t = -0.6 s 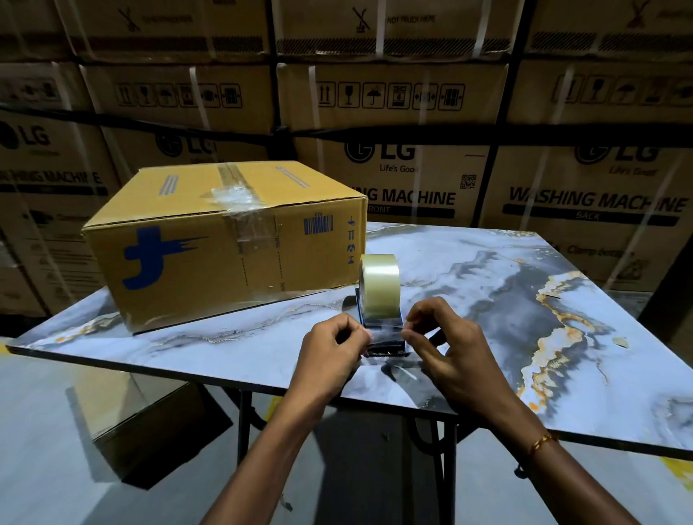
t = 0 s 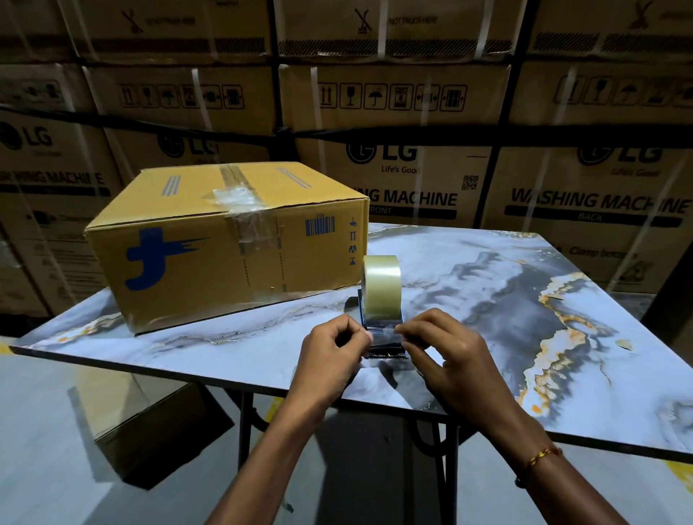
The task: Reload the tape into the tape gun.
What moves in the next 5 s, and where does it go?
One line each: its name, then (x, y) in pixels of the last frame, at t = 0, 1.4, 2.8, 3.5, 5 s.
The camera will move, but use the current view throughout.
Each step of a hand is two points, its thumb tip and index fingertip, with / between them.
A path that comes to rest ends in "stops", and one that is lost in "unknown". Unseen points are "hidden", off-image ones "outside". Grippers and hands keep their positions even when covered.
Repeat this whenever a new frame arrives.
left hand: (369, 335)/(367, 347) (367, 336)/(368, 349) (384, 347)/(381, 331) (361, 345)/(362, 345) (364, 345)/(361, 346)
right hand: (406, 338)/(401, 331) (404, 338)/(407, 337) (408, 341)/(411, 345) (400, 341)/(409, 345) (398, 344)/(401, 344)

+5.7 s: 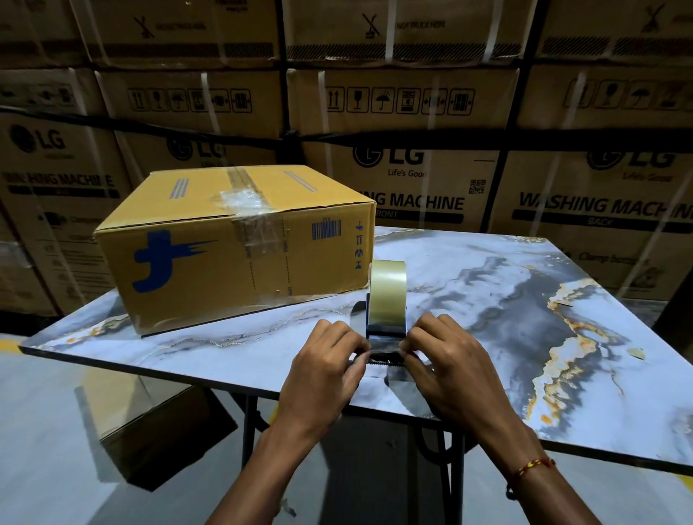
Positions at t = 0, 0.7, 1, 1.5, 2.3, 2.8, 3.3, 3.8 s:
tape gun with clear tape roll: (387, 311) (386, 312) (385, 312) (384, 314) (401, 304) (426, 292) (500, 295) (544, 279)
left hand: (361, 350)/(361, 354) (358, 353)/(360, 355) (357, 353)/(359, 354) (350, 331)/(357, 332) (390, 288)/(399, 308) (408, 263)/(412, 249) (469, 292)/(473, 285) (519, 283)/(513, 272)
right hand: (407, 351)/(414, 354) (407, 356)/(404, 339) (398, 355)/(404, 358) (411, 325)/(411, 311) (411, 294)/(411, 303) (431, 291)/(440, 293) (497, 306)/(512, 305) (541, 288)/(552, 287)

